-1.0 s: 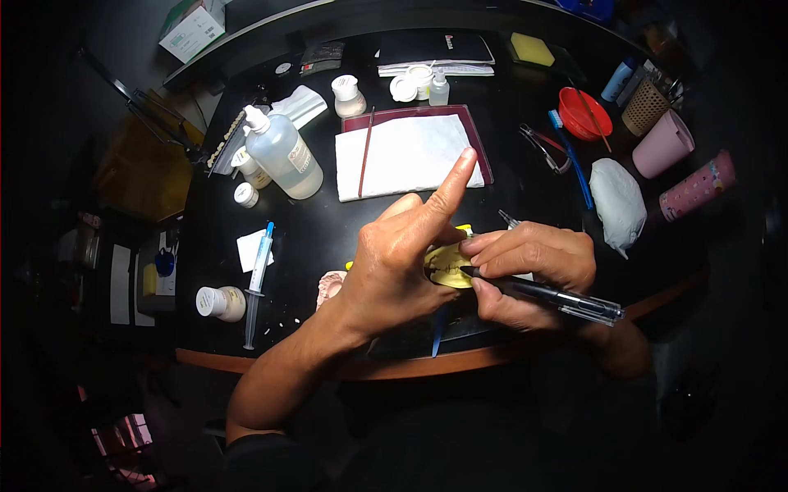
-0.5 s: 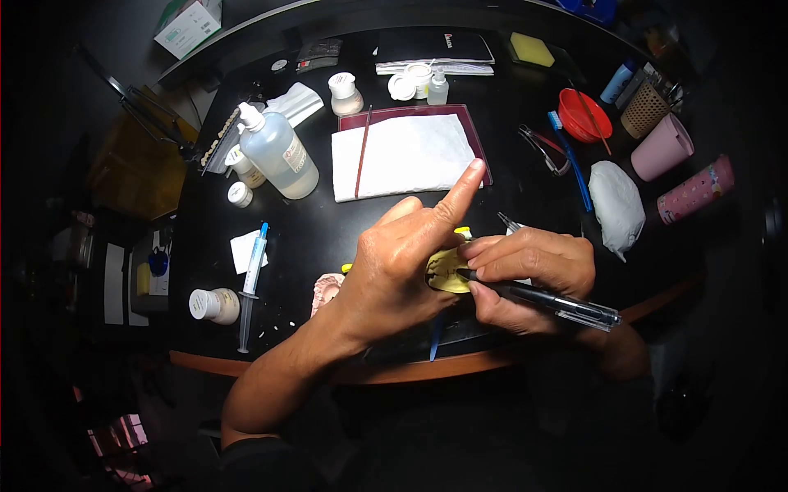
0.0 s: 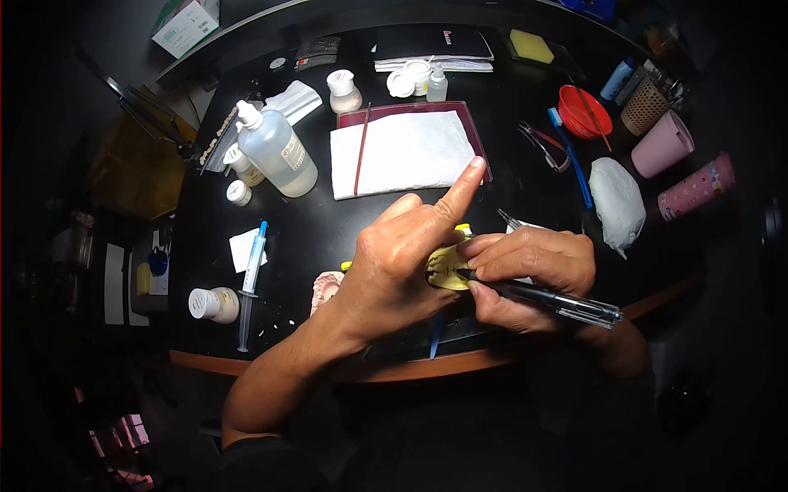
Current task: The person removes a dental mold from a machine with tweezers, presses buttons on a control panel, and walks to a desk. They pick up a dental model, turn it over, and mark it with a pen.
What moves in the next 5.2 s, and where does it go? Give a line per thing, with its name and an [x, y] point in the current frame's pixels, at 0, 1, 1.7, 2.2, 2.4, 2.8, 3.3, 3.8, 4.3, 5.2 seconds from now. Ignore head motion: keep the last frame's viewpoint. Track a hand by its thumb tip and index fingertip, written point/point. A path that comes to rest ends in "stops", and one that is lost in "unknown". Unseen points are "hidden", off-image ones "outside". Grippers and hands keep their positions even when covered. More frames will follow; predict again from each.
black and clear pen: [539, 296] [540, 296] [541, 297] [539, 294] [539, 294] [540, 292] [540, 293] [555, 285] stops
right hand: [472, 284]/[479, 273] [473, 287]/[479, 272] [473, 287]/[480, 274] [473, 284]/[479, 270] [475, 284]/[480, 270] [475, 283]/[480, 269] [474, 283]/[480, 269] [490, 277]/[497, 266] stops

